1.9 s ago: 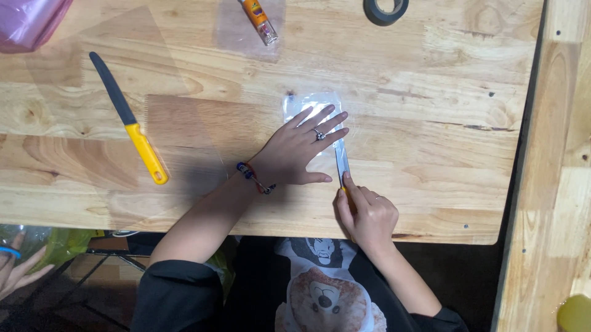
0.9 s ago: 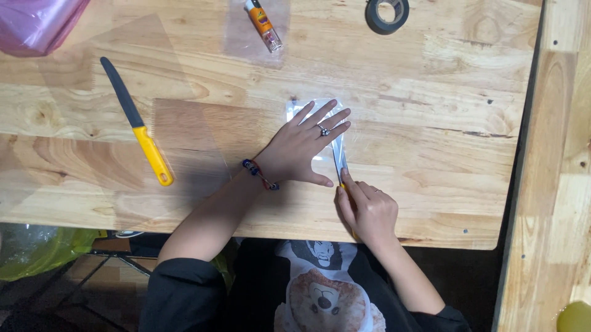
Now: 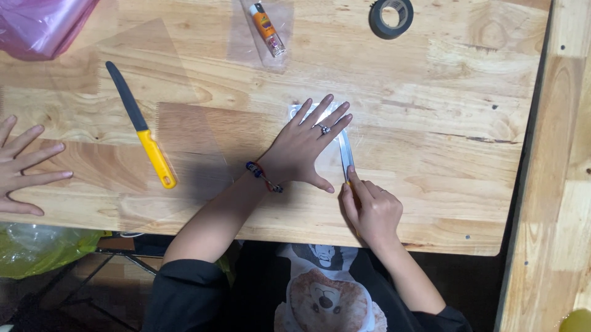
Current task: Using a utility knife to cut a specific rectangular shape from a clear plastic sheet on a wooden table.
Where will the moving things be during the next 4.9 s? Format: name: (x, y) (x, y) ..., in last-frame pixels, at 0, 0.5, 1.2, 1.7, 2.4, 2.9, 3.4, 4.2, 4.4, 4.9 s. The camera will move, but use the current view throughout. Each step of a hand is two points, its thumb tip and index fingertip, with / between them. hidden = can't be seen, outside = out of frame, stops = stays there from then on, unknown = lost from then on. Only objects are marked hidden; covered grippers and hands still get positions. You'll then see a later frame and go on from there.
yellow-handled knife: (349, 179) (354, 182) (345, 161) (345, 150) (389, 110) (388, 116) stops
black tape roll: (391, 18) (391, 18) (391, 18) (391, 18) (391, 18) (391, 18) (391, 18) (420, 5) (372, 27) (365, 35)
clear plastic sheet: (320, 136) (320, 136) (320, 136) (320, 136) (320, 136) (320, 136) (313, 135) (330, 111) stops
left hand: (335, 195)/(350, 118) (335, 195)/(350, 118) (334, 194)/(350, 120) (333, 193)/(352, 119) (333, 196)/(349, 119) (339, 173)/(335, 96) (314, 126)/(311, 123) (332, 19)/(339, 1) (337, 13)/outside outside
right hand: (348, 186)/(349, 174) (352, 193)/(352, 179) (343, 170)/(345, 157) (344, 160)/(343, 146) (384, 122)/(390, 105) (333, 125)/(338, 116) (342, 118)/(350, 95) (418, 17)/(420, 20) (363, 48)/(372, 37) (356, 54)/(365, 45)

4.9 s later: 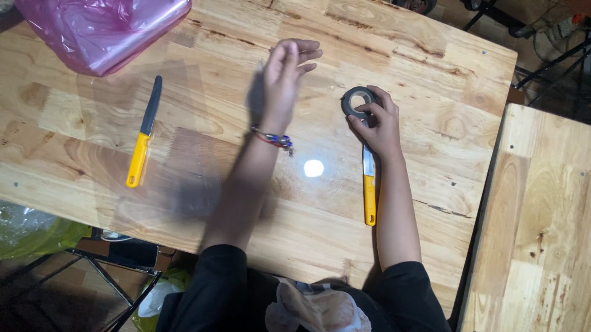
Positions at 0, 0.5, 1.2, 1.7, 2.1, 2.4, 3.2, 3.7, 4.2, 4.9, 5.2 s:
orange lighter: (280, 87) (280, 87) (280, 87) (275, 84) (268, 83) (258, 80) stops
clear plastic sheet: (319, 161) (319, 161) (293, 190) (269, 179) stops
left hand: (293, 45)/(305, 47) (292, 170)/(296, 168) (308, 151)/(305, 147) (303, 150)/(303, 144) (301, 148)/(302, 149) (305, 148)/(304, 151) (300, 152)/(298, 151) (303, 150)/(303, 148) (310, 147)/(310, 149) (305, 151)/(303, 150) (305, 151)/(305, 150)
right hand: (350, 117)/(357, 111) (385, 115)/(383, 114) (321, 174)/(324, 170) (278, 88)/(288, 82) (273, 87)/(272, 74) (283, 68)/(281, 54) (272, 55)/(266, 47) (252, 56)/(253, 50) (291, 61)/(302, 40) (281, 67)/(277, 69) (283, 63)/(278, 66)

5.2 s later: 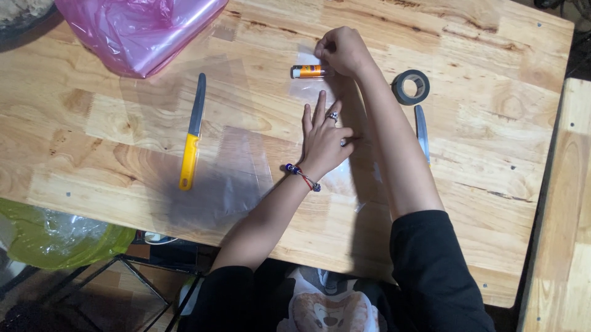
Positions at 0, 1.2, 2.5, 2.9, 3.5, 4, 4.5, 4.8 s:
clear plastic sheet: (342, 177) (342, 177) (367, 194) (361, 190) (359, 183) stops
left hand: (354, 144)/(354, 142) (319, 110)/(318, 111) (357, 178)/(360, 178) (355, 173)/(347, 163) (352, 157)/(348, 149) (347, 168)/(346, 146) (338, 120)/(362, 104) (376, 165)/(383, 150)
right hand: (323, 53)/(318, 56) (357, 72)/(356, 65) (381, 190)/(388, 187) (375, 200)/(364, 189) (367, 196)/(361, 180) (370, 197)/(368, 179) stops

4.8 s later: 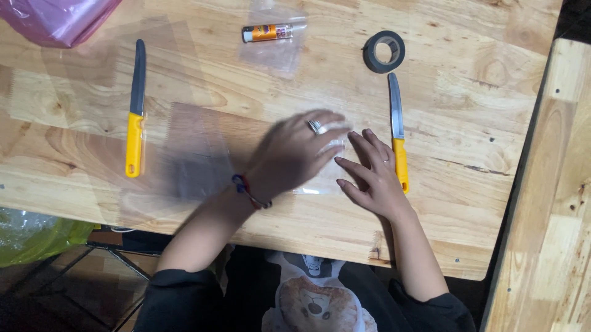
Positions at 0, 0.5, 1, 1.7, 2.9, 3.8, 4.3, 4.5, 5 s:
yellow-handled knife: (398, 135) (398, 135) (398, 135) (398, 137) (350, 236) (341, 199) (343, 202) (343, 203) (348, 209)
left hand: (341, 148)/(348, 131) (334, 186)/(332, 168) (333, 188)/(332, 169) (333, 188)/(341, 173) stops
right hand: (338, 181)/(334, 162) (335, 182)/(336, 160) (335, 188)/(341, 143) (386, 158)/(411, 130) (351, 264)/(354, 248) (337, 226)/(341, 211) (341, 225)/(344, 211) (342, 228)/(345, 213) (346, 234)/(349, 219)

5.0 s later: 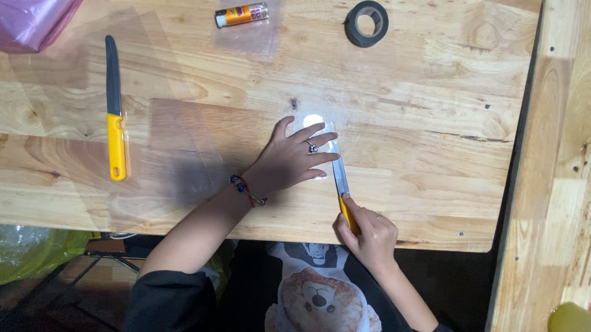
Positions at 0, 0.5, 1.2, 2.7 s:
yellow-handled knife: (343, 191) (334, 181) (336, 171) (343, 176)
right hand: (344, 217)/(345, 201) (334, 207)/(334, 192) (335, 197)/(337, 180) (345, 200)/(346, 185)

